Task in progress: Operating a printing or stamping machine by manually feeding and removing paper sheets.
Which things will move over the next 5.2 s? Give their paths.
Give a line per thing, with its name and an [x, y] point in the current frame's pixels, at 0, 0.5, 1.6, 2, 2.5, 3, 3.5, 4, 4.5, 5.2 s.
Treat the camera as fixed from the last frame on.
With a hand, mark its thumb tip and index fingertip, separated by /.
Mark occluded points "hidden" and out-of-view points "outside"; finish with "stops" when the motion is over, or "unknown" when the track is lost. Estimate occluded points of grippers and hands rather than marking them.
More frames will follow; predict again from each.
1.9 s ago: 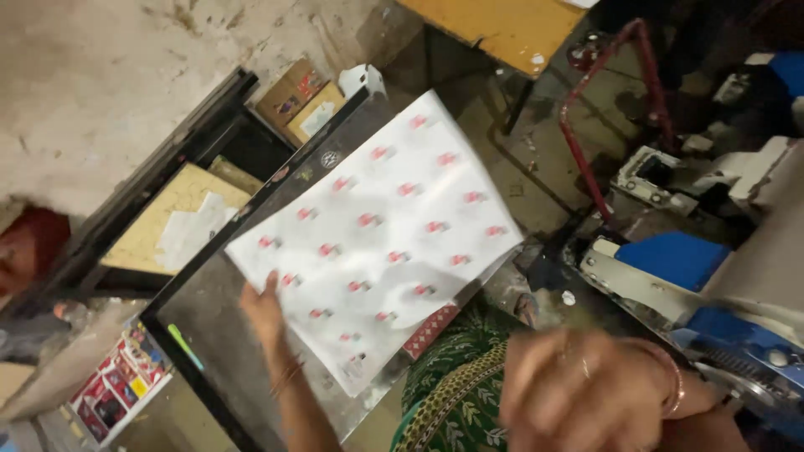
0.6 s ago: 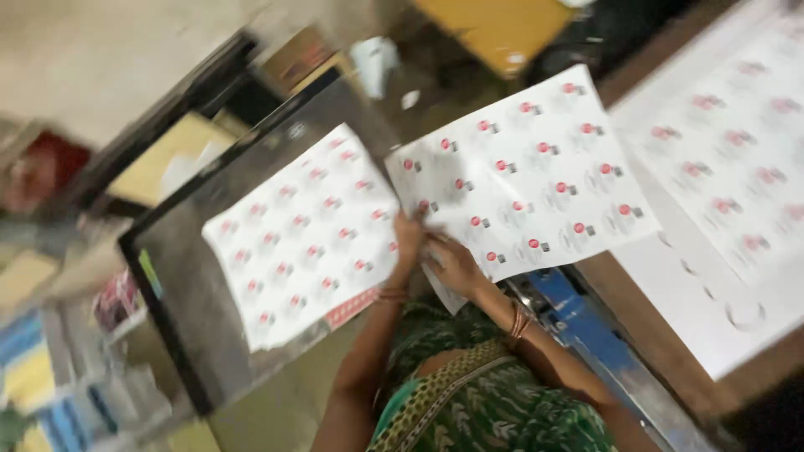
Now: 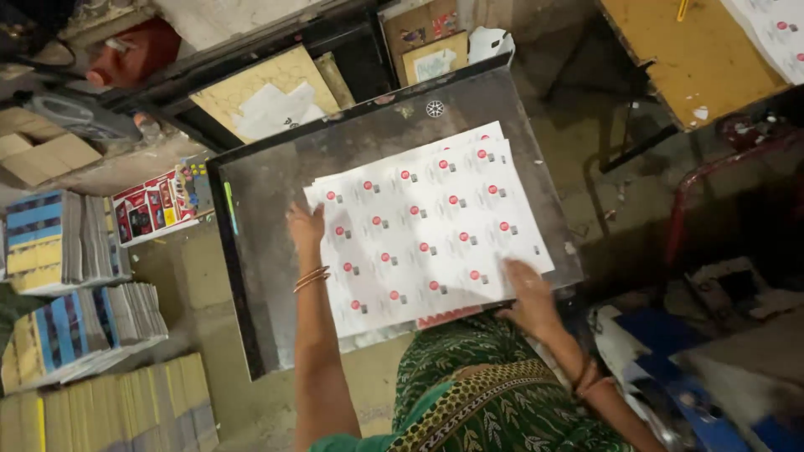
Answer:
white printed sheet with red logos: [425, 236] [433, 234] [462, 245] [462, 245] hidden hidden hidden hidden hidden hidden
white printed sheet with red logos: hidden hidden outside [553, 217] [428, 240] [433, 247] [459, 227] [459, 227] [459, 227] hidden
white printed sheet with red logos: hidden hidden outside outside hidden hidden hidden outside [631, 245] [456, 237]
left hand: [323, 206]/[300, 200] [335, 194]/[335, 185] [597, 279]/[596, 257] [436, 217]/[427, 216] [329, 224]/[305, 216] [337, 203]/[330, 195] [553, 264]/[554, 245] [616, 275]/[620, 254] [485, 248]/[467, 245] [348, 196]/[341, 185]
right hand: [502, 312]/[506, 261] [531, 286]/[552, 249] [801, 314]/outside [590, 285]/[591, 269] [525, 294]/[541, 252] [536, 293]/[558, 262] outside/[795, 406] outside [557, 321]/[556, 287] [559, 287]/[579, 249]

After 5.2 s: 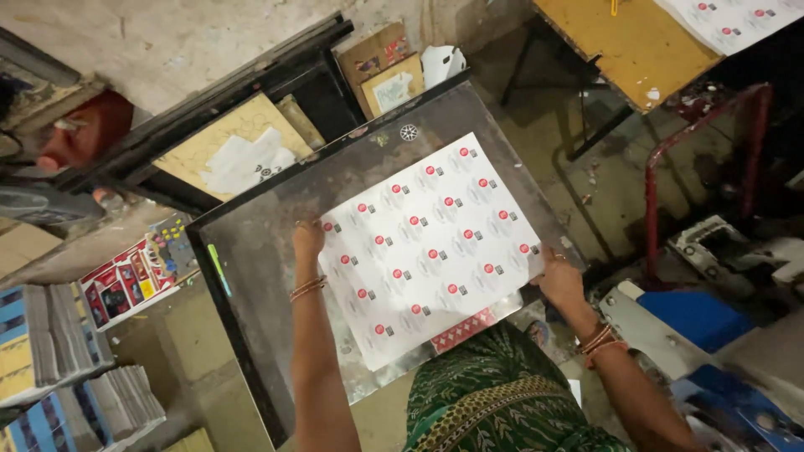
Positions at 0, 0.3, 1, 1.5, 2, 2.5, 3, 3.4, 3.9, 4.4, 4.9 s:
white printed sheet with red logos: [427, 249] [428, 254] outside outside hidden hidden hidden hidden hidden hidden hidden
white printed sheet with red logos: outside outside outside [735, 279] [423, 264] [424, 255] [401, 251] stops
left hand: [316, 221]/[307, 212] [317, 227]/[301, 220] [531, 268]/[534, 255] [580, 276]/[569, 269] [341, 277]/[333, 268] [323, 231]/[316, 221] [350, 250]/[333, 235] [375, 258]/[361, 247] [382, 262]/[367, 251] stops
right hand: [532, 281]/[546, 243] [529, 281]/[545, 243] outside [642, 309]/[677, 290] [520, 311]/[518, 286] [528, 292]/[542, 249] [549, 312]/[555, 309] [570, 391]/[571, 390] [570, 357]/[574, 356] [566, 360]/[570, 367] [564, 358]/[566, 364]

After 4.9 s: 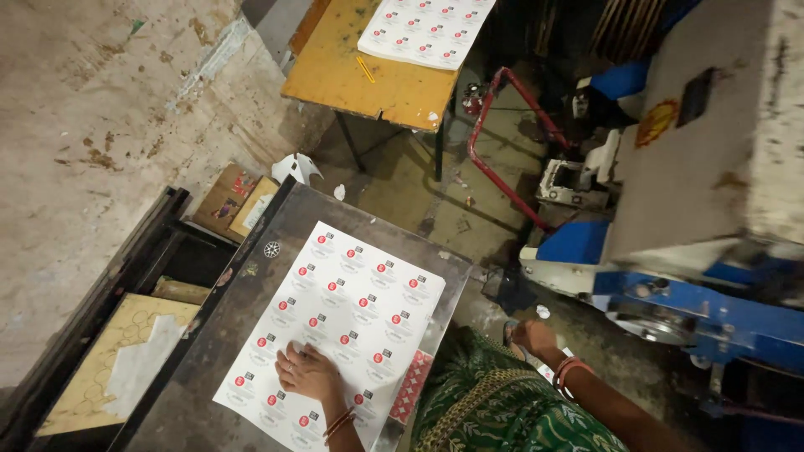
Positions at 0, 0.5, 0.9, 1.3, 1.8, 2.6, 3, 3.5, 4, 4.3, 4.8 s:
white printed sheet with red logos: hidden hidden hidden [770, 109] [392, 261] [360, 329] [346, 312] [346, 312] [346, 312] [346, 312] hidden
white printed sheet with red logos: [425, 30] [425, 30] [425, 30] [425, 30] [425, 30] [425, 30] [425, 30] [425, 30] [537, 179] [394, 258] [362, 321]
left hand: [307, 345]/[289, 344] [342, 322]/[323, 318] [456, 267]/[450, 256] [502, 265]/[496, 251] [326, 325]/[315, 330] [245, 362]/[238, 364] [356, 301]/[340, 294] [467, 254]/[458, 239] [477, 234]/[473, 236] [324, 316]/[311, 319] [254, 366]/[228, 368]
right hand: [514, 334]/[520, 338] [553, 336]/[556, 334] outside/[803, 229] [663, 180]/[697, 172] [455, 284]/[446, 272] [449, 301]/[446, 267] [501, 301]/[500, 283] outside [515, 248]/[518, 223] [465, 279]/[454, 267] [474, 292]/[455, 249]

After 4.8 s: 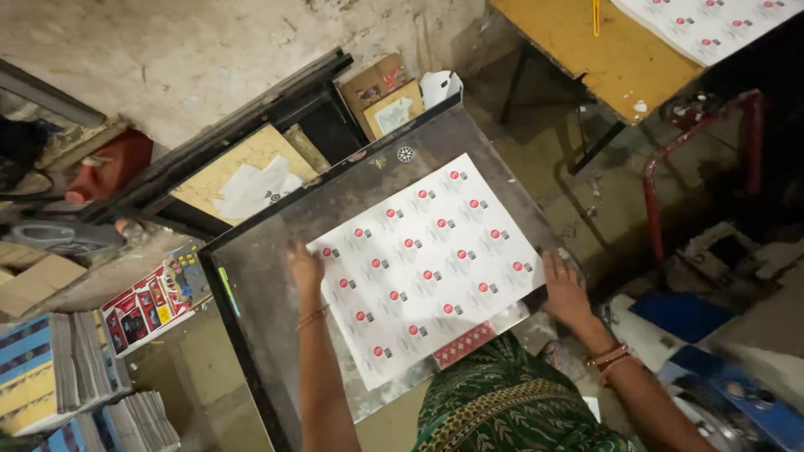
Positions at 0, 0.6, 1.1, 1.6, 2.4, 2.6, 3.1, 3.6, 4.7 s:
white printed sheet with red logos: [421, 266] [417, 250] [417, 250] [417, 250] [417, 250] hidden hidden hidden hidden
white printed sheet with red logos: [679, 2] [679, 2] [679, 2] outside [443, 256] [433, 256] [421, 263] [498, 265] hidden
white printed sheet with red logos: [728, 13] [728, 13] [728, 13] [728, 13] [728, 13] [728, 13] [728, 13] [728, 13] [453, 252]
left hand: [314, 249]/[295, 239] [394, 237]/[387, 227] [566, 267]/[566, 249] [570, 280]/[569, 259] [368, 290]/[357, 284] [358, 295]/[347, 285] [351, 278]/[320, 272] [515, 259]/[506, 245] [355, 263]/[344, 259]
right hand: [539, 303]/[546, 254] [551, 313]/[560, 297] outside outside [496, 319]/[485, 290] [522, 309]/[526, 260] [695, 417]/[650, 334] outside [530, 302]/[529, 281]

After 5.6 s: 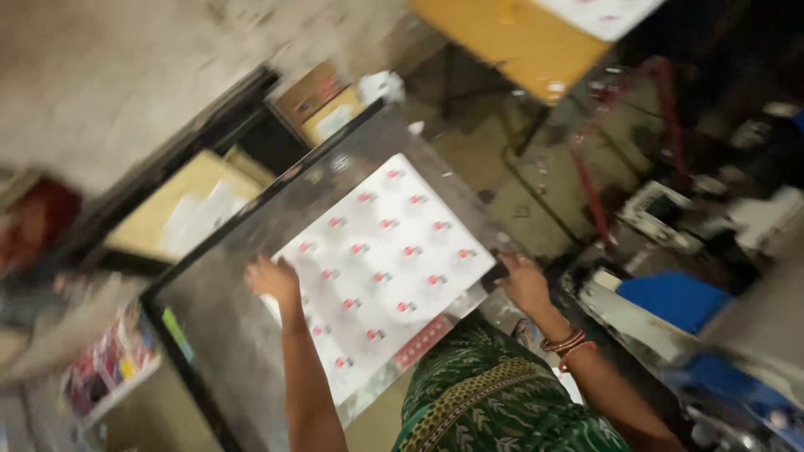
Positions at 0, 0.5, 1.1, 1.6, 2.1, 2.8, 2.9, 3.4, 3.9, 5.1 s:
white printed sheet with red logos: [374, 266] [586, 271] [586, 271] [586, 271] hidden hidden hidden hidden hidden hidden
white printed sheet with red logos: outside outside [765, 239] [397, 260] [382, 267] [411, 258] [411, 258] [411, 258] [411, 258] hidden
white printed sheet with red logos: hidden outside outside hidden hidden hidden hidden outside [442, 246] [381, 258]
left hand: [284, 257]/[264, 253] [478, 251]/[472, 238] [570, 284]/[564, 247] [325, 322]/[315, 310] [282, 266]/[277, 254] [487, 269]/[480, 252] [505, 266]/[500, 248] [556, 261]/[552, 243] [356, 275]/[351, 266] [448, 259]/[441, 244]
right hand: [499, 284]/[505, 253] outside [605, 263]/[598, 249] [454, 310]/[444, 290] [493, 283]/[497, 240] [661, 304]/[659, 302] outside/[800, 318] [722, 234]/[757, 230] [527, 277]/[523, 262] [584, 298]/[588, 295]

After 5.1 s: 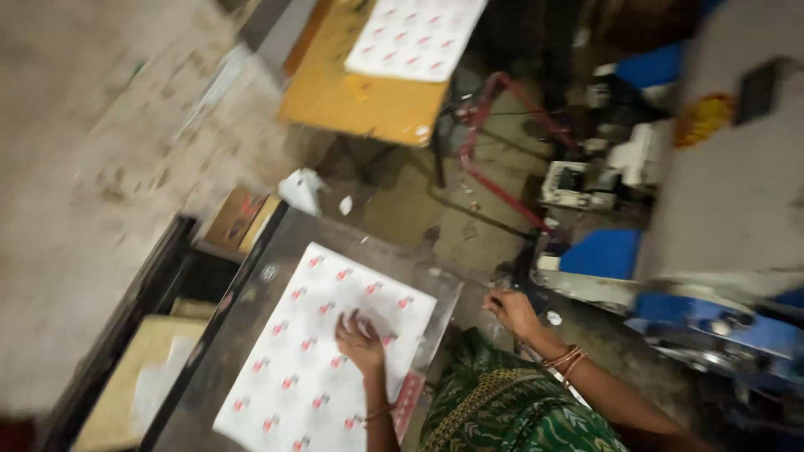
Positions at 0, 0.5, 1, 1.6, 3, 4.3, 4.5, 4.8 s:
white printed sheet with red logos: hidden outside [473, 211] [327, 357] [378, 313] hidden hidden hidden
white printed sheet with red logos: [412, 38] [412, 38] [412, 38] [412, 38] [412, 38] [357, 344] [357, 348] [347, 357]
left hand: [364, 322]/[351, 312] [424, 286]/[414, 275] [421, 287]/[407, 283] [259, 423]/[240, 431] [425, 294]/[415, 282] [252, 400]/[228, 401] [257, 395]/[249, 388] [303, 365]/[283, 365]
right hand: [488, 301]/[491, 295] [803, 161]/outside [439, 298]/[426, 276] [423, 339]/[406, 319] [758, 158]/outside [450, 320]/[431, 275] [447, 315]/[438, 278] [471, 311]/[464, 289]

